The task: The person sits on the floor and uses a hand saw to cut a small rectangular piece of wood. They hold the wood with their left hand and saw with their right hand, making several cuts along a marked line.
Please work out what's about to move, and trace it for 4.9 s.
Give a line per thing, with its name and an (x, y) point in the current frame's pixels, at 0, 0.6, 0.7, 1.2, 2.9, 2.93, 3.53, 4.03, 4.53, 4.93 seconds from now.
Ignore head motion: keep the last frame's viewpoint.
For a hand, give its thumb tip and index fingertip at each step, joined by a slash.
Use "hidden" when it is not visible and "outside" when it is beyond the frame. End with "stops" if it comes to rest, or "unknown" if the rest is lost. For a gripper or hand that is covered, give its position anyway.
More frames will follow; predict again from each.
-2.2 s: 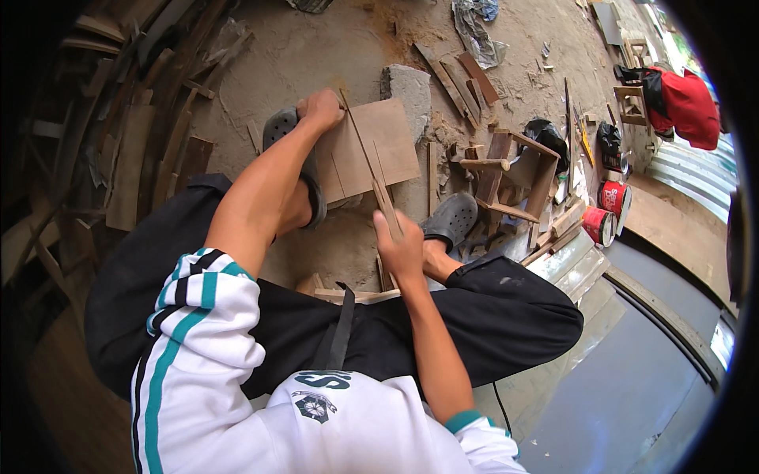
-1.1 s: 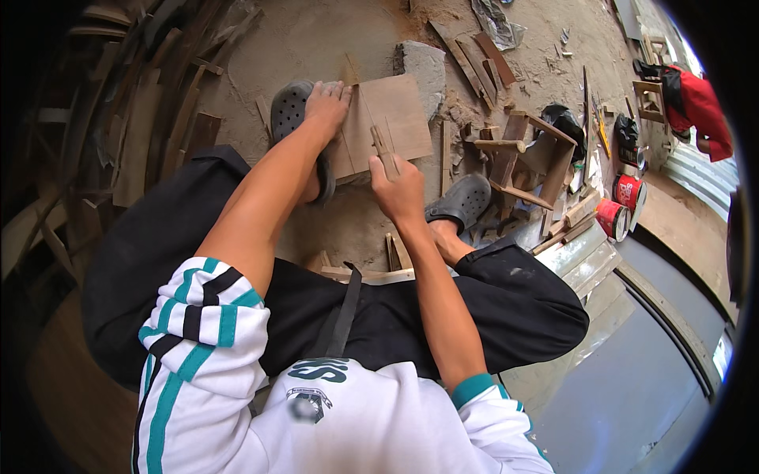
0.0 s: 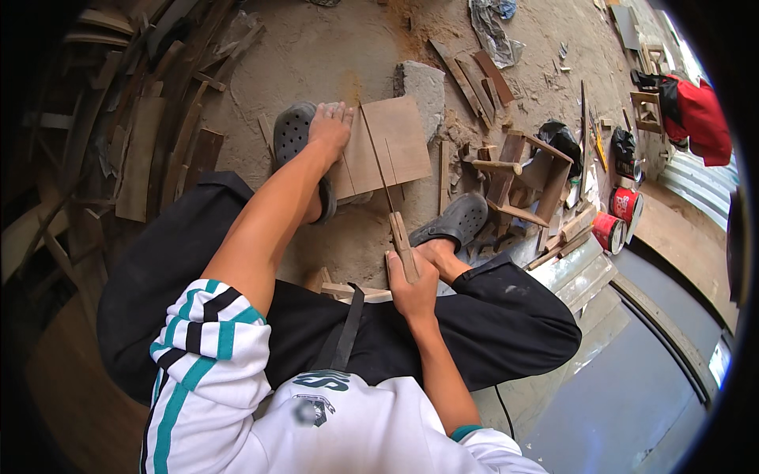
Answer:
hand saw with wooden handle: (388, 198) (378, 165) (379, 148) (377, 152) (382, 179) (377, 164) (380, 167) (378, 177) (384, 179) (375, 139)
right hand: (390, 243)/(392, 251) (383, 208)/(387, 213) (379, 193)/(384, 201) (381, 197)/(385, 200) (383, 219)/(386, 222) (378, 203)/(382, 205) (385, 208)/(388, 213) (383, 227)/(388, 232) (390, 231)/(393, 232) (376, 174)/(387, 181)

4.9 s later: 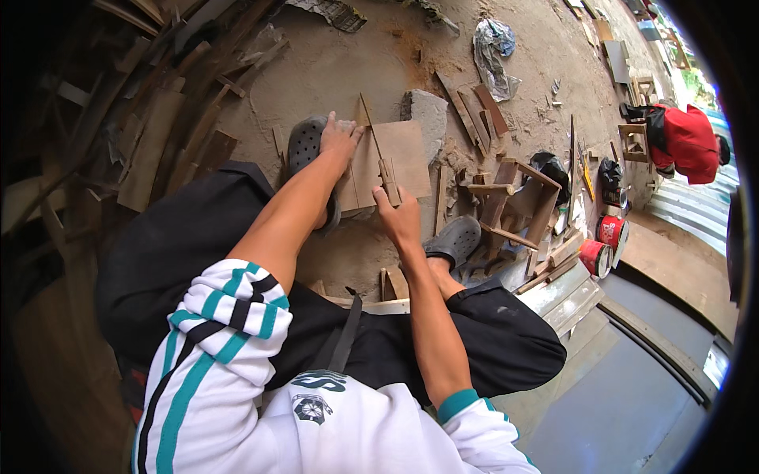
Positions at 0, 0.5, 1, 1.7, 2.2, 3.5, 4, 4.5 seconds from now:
hand saw with wooden handle: (381, 159) (390, 205) (385, 207) (376, 173) (373, 157) (373, 155) (377, 180) (376, 175)
left hand: (343, 179)/(360, 129) (340, 181)/(357, 131) (340, 180)/(356, 131) (344, 175)/(357, 128) (340, 182)/(350, 139) (341, 188)/(349, 143) stops
right hand: (379, 190)/(387, 199) (408, 250)/(395, 271) (398, 248)/(392, 273) (380, 196)/(376, 213) (374, 188)/(368, 203) (379, 186)/(372, 204) (378, 211)/(372, 231) (385, 211)/(381, 234)

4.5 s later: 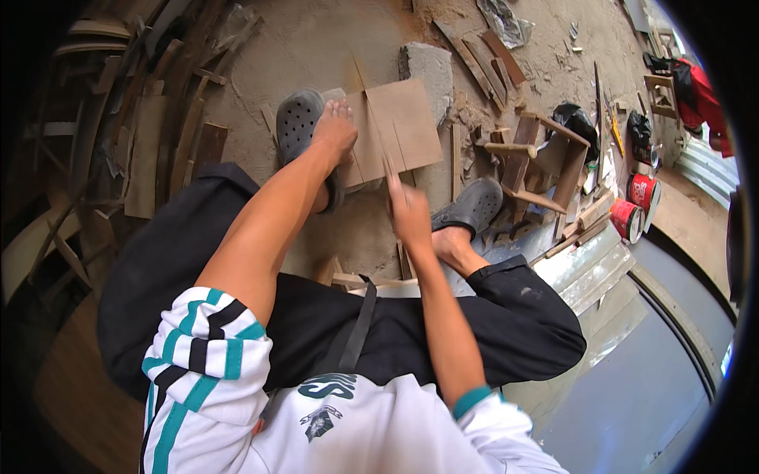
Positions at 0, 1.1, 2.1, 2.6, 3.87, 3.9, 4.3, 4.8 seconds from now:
hand saw with wooden handle: (379, 142) (397, 194) (382, 134) (378, 115) (387, 155) (385, 137) (386, 161) (387, 144)
right hand: (392, 182)/(391, 206) (413, 240)/(412, 267) (399, 171)/(398, 199) (398, 158)/(400, 186) (402, 195)/(402, 223) (398, 177)/(398, 203) (397, 202)/(399, 223) (391, 163)/(387, 180)

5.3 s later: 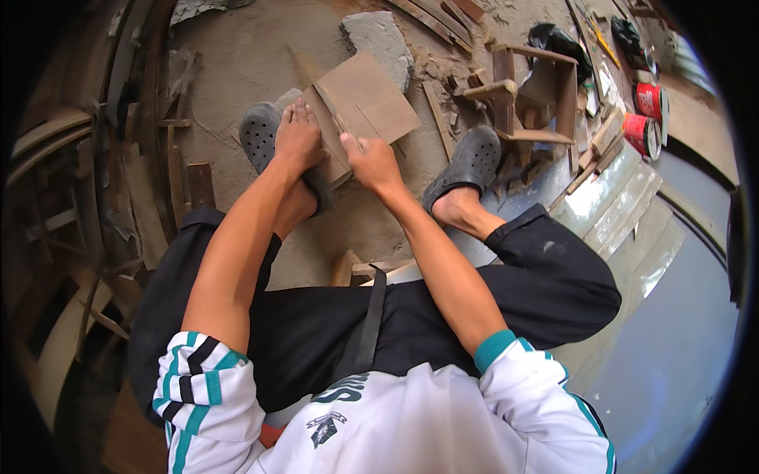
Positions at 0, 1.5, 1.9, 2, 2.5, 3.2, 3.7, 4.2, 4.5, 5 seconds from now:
hand saw with wooden handle: (332, 113) (374, 174) (349, 143) (375, 185) (373, 178) (348, 122) (342, 122) (350, 135) (350, 130) (340, 122)
right hand: (348, 137)/(355, 158) (399, 217)/(409, 239) (368, 176)/(379, 197) (399, 230)/(401, 243) (397, 218)/(406, 239) (374, 157)/(380, 184) (362, 149)/(374, 171) (375, 175)/(382, 196) (368, 158)/(375, 174) (359, 153)/(364, 168)

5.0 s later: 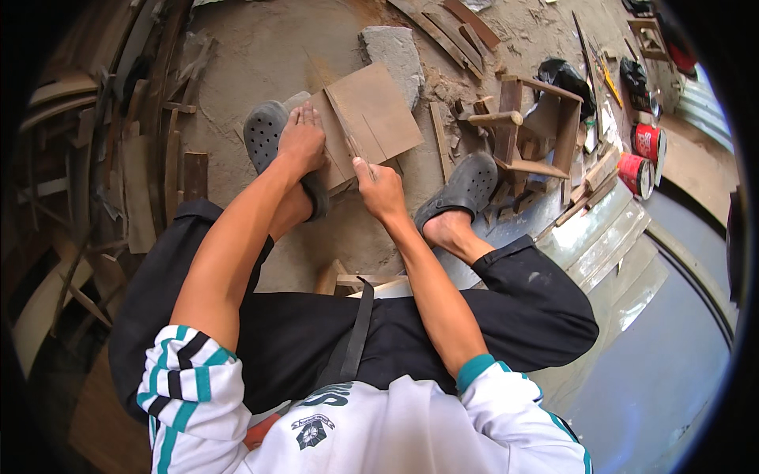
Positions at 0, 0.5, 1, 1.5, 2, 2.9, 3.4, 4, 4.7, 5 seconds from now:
hand saw with wooden handle: (346, 133) (349, 144) (367, 191) (373, 201) (377, 201) (376, 196) (388, 200) (367, 167) (352, 150) (366, 167)
right hand: (361, 166)/(363, 182) (363, 180)/(366, 199) (384, 240)/(382, 249) (390, 246)/(388, 255) (393, 250)/(393, 263) (396, 239)/(400, 255) (408, 243)/(414, 267) (389, 198)/(393, 224) (375, 188)/(383, 214) (389, 206)/(394, 230)

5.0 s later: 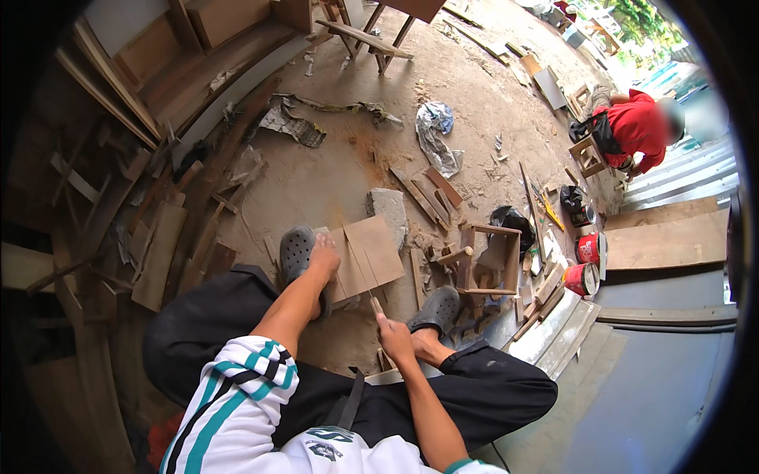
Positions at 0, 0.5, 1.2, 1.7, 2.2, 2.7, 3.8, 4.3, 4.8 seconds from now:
right hand: (381, 316)/(382, 337) (380, 316)/(382, 338) (362, 321)/(370, 321) (373, 328)/(384, 336) (373, 325)/(385, 334) (369, 313)/(380, 321) (363, 308)/(372, 317) (369, 315)/(377, 324) (374, 321)/(383, 330)

